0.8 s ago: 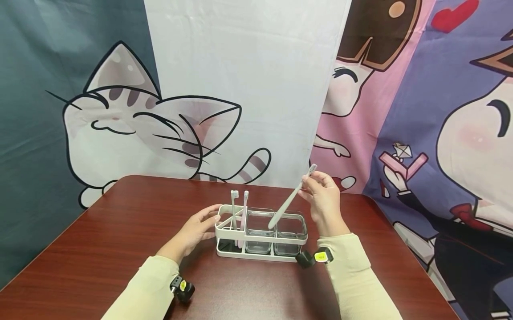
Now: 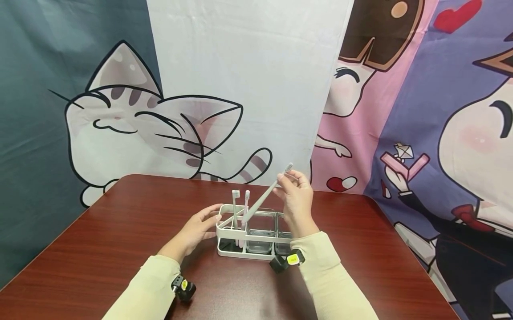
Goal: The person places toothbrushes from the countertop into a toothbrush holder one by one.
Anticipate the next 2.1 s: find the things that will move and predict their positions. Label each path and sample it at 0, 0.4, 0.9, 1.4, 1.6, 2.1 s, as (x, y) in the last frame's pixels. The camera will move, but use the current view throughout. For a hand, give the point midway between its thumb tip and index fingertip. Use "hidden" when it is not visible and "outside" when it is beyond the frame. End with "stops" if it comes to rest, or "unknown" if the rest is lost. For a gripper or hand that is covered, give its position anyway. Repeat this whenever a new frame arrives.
light gray toothbrush: (266, 194) (256, 201) (251, 206) (247, 213) (246, 217) (245, 219)
right hand: (282, 175) (270, 181) (258, 189) (251, 199) (249, 201) (248, 206)

